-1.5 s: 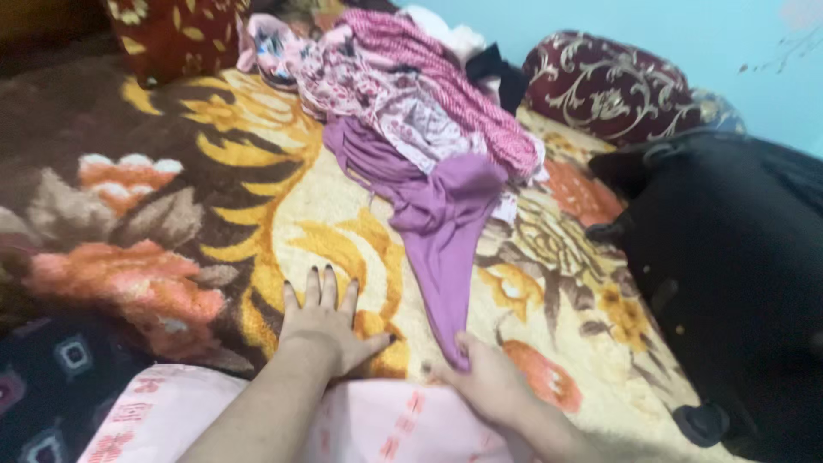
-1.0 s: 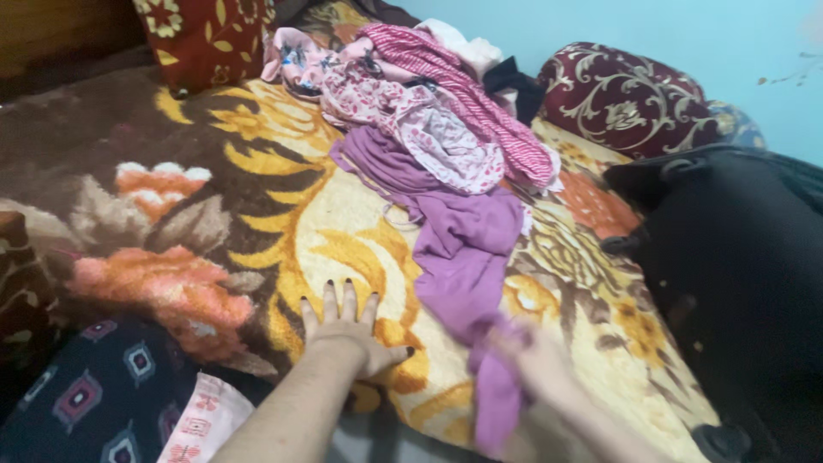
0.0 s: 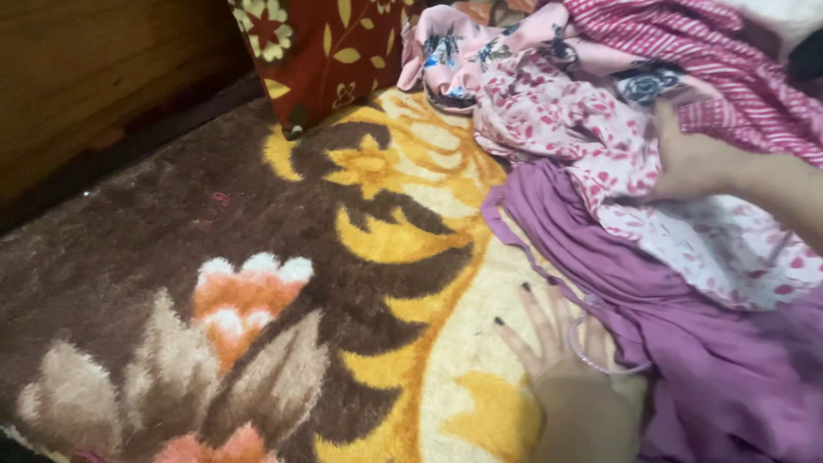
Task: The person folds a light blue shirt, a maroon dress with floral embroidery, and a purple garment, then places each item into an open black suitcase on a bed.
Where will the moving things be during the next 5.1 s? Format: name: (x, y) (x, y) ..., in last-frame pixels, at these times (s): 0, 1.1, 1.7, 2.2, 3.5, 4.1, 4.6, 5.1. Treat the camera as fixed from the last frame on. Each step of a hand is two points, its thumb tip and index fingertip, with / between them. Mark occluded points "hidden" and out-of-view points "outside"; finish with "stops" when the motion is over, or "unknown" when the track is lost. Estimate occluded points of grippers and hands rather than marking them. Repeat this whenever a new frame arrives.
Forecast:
purple embroidered garment: (688, 347) (713, 338) (687, 382) (656, 431) (705, 420) (705, 420) outside outside
white garment with pink leaf print: (643, 180) (748, 184) (748, 184) (748, 184) outside outside stops
left hand: (642, 365)/(590, 296) (595, 421)/(565, 321) outside/(563, 449) outside outside/(628, 389) outside/(597, 403) outside outside
right hand: (632, 199)/(672, 108) (587, 346)/(614, 309) outside outside (758, 296)/(782, 234) outside outside outside

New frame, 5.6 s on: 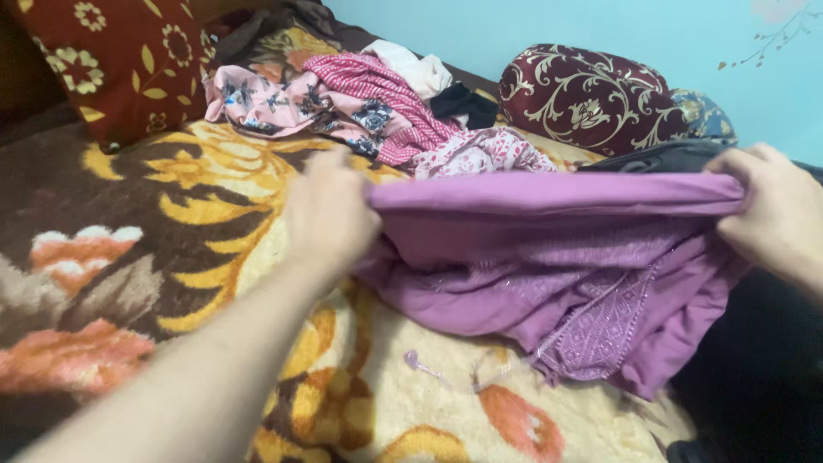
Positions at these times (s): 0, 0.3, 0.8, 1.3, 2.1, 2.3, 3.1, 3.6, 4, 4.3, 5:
purple embroidered garment: (553, 257) (451, 272) (350, 356) (389, 225) (425, 216) (409, 189) (360, 278) (352, 267) (346, 254) (336, 263) (359, 241)
left hand: (357, 207)/(365, 203) (277, 206)/(289, 206) (234, 154)/(216, 156) (310, 217)/(291, 215) (229, 151)/(232, 155) (165, 132)/(170, 135) (120, 300)/(100, 294) (124, 368)/(135, 298) (52, 230)/(40, 260) (115, 177)/(91, 173) (149, 229)/(116, 175)
right hand: (727, 215)/(709, 174) (635, 300)/(627, 291) (581, 329)/(574, 330) (530, 250)/(520, 233) (591, 235)/(579, 227) (648, 263)/(647, 259) (593, 380)/(605, 331) (385, 322)/(378, 291) (394, 270)/(397, 262) (391, 309)/(381, 300) (392, 257)/(389, 228)

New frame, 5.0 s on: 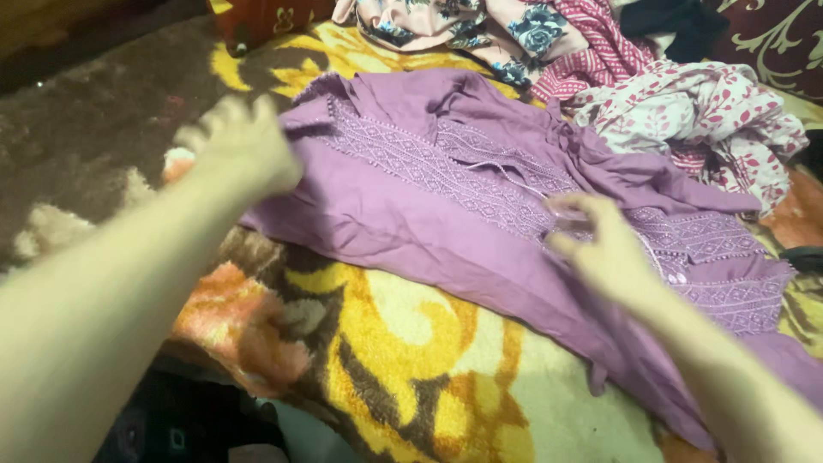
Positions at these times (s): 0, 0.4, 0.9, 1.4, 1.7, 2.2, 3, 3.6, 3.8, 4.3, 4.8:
purple embroidered garment: (514, 212) (518, 225) (490, 214) (478, 247) (496, 248) (536, 269) (533, 278) (493, 254) (506, 265) (530, 277) (539, 278)
left hand: (279, 162)/(249, 92) (256, 217)/(242, 223) (206, 177)/(211, 183) (169, 218)/(150, 224) (213, 223)/(147, 183) outside/(708, 376) outside outside outside outside (332, 265)/(315, 213)
right hand: (554, 241)/(556, 201) (604, 378)/(579, 367) outside/(800, 357) outside outside outside outside/(797, 362) (790, 389)/(780, 362) outside outside (640, 331)/(613, 298)

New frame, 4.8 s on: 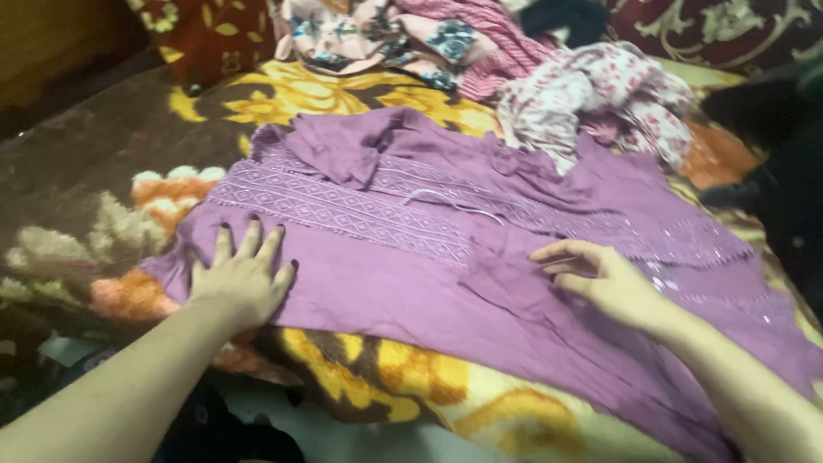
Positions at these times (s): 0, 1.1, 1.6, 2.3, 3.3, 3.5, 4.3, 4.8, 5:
purple embroidered garment: (476, 251) (382, 181) (366, 178) (461, 256) (440, 247) (426, 228) (469, 266) (467, 286) (472, 275)
left hand: (295, 264)/(277, 223) (351, 266)/(303, 221) (318, 270)/(277, 214) (316, 285)/(284, 228) (390, 272)/(368, 225) (397, 260)/(370, 207) (372, 257)/(355, 247) (409, 282)/(355, 246) (347, 249)/(342, 246)
right hand: (561, 281)/(538, 257) (348, 92)/(352, 85) (347, 206)/(331, 171) (692, 304)/(689, 268) (505, 186)/(494, 172) (457, 150)/(459, 124) (499, 339)/(485, 293) (432, 355)/(396, 301) (440, 349)/(402, 301)

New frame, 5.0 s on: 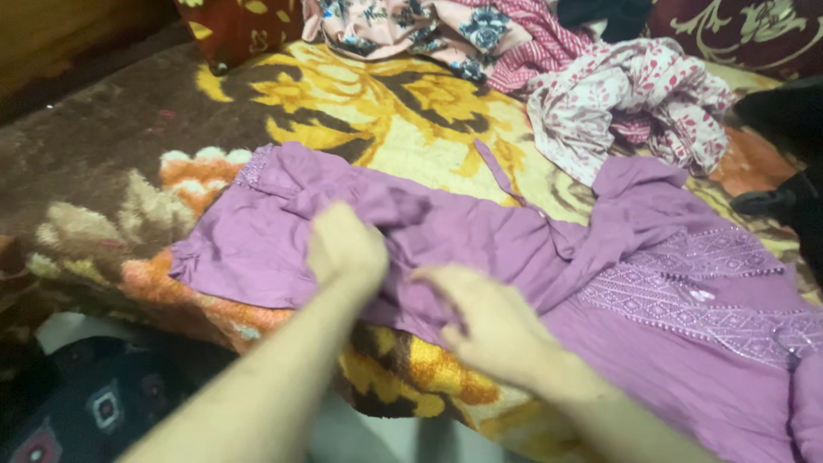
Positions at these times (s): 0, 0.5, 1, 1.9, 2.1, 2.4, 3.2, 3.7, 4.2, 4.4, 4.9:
purple embroidered garment: (489, 257) (484, 232) (482, 270) (507, 273) (507, 273) (530, 299) (591, 326) (622, 337) (621, 329) (534, 293) (471, 266)
left hand: (358, 225)/(352, 222) (269, 117)/(258, 118) (210, 230)/(188, 216) (564, 319)/(547, 277) (642, 389)/(617, 329) (659, 341)/(609, 317) outside outside outside (765, 409)/(714, 393) (650, 336)/(530, 296)
right hand: (453, 331)/(416, 280) (640, 214)/(642, 178) (619, 350)/(613, 309) (621, 382)/(605, 340) (699, 378)/(681, 344) outside outside outside outside (741, 305)/(744, 220) (797, 344)/(812, 343)

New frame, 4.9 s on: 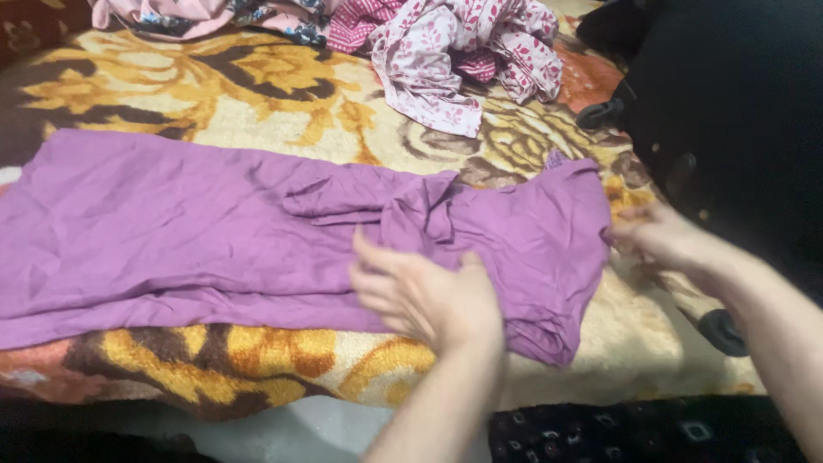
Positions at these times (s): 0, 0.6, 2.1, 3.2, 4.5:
purple embroidered garment: (309, 244) (340, 250) (440, 217) (317, 218) (324, 220)
left hand: (470, 261)/(352, 257) (283, 159)/(230, 161) (475, 276)/(476, 271) (419, 354)/(415, 292) (259, 251)/(253, 221)
right hand: (606, 228)/(621, 224) (594, 190)/(578, 186) (584, 182)/(576, 190) (350, 278)/(313, 239) (361, 154)/(334, 131)

